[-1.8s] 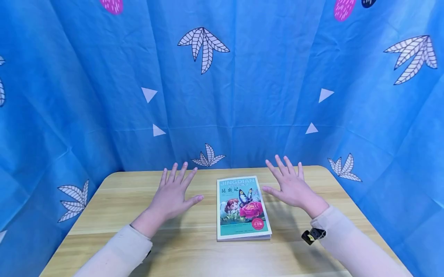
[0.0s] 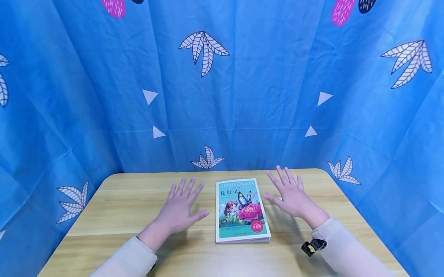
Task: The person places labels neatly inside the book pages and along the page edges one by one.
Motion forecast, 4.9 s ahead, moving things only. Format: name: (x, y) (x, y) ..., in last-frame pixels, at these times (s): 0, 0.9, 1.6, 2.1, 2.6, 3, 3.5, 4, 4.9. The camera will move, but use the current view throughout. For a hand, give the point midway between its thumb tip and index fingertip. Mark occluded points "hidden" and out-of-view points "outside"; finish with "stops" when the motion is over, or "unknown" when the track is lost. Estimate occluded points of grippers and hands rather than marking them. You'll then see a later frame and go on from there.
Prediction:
left hand: (202, 197) (211, 208) (220, 214) (228, 218) (234, 223) (237, 226) (240, 229) (243, 233) (244, 233)

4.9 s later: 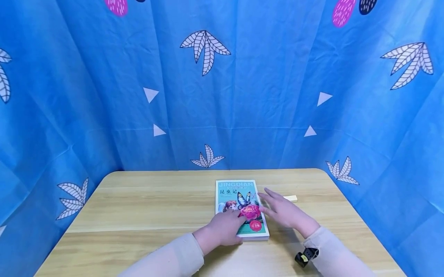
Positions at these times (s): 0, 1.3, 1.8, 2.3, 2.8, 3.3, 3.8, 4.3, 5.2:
left hand: (243, 232) (242, 230) (241, 227) (239, 224) (237, 222) (236, 222) (236, 222) (235, 219) (212, 211)
right hand: (257, 201) (259, 198) (259, 194) (259, 189) (257, 185) (257, 186) (253, 185) (245, 184) (230, 187)

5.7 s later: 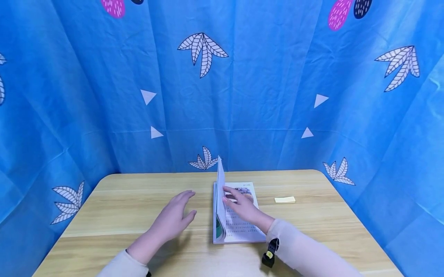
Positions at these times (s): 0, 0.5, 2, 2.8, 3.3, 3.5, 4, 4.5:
children's book with teal cover: (231, 209) (226, 209) (218, 211) stops
left hand: (192, 203) (179, 196) (177, 197) (181, 202) (184, 207) (187, 208) (191, 213) (194, 215)
right hand: (220, 193) (214, 195) (203, 203) (202, 204) unknown

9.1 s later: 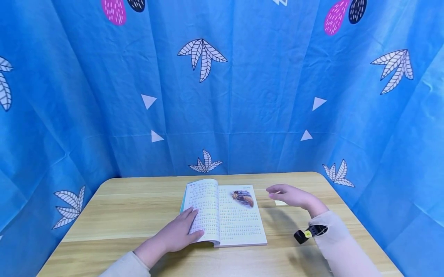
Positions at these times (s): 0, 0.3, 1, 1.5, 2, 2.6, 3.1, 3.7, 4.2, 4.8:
right hand: (265, 194) (270, 195) (273, 196) (275, 199) (278, 201) stops

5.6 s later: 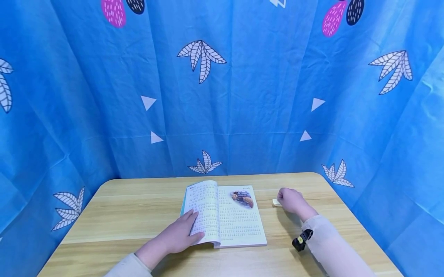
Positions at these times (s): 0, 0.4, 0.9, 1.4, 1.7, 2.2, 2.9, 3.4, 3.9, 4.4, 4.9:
pale yellow sticky label: (276, 202) (276, 201) (275, 203) (272, 204) (270, 205) (267, 205) (264, 207) (261, 208) stops
right hand: (280, 200) (274, 200) (273, 203) (271, 204) (269, 205) (267, 205) (262, 207) (259, 208) stops

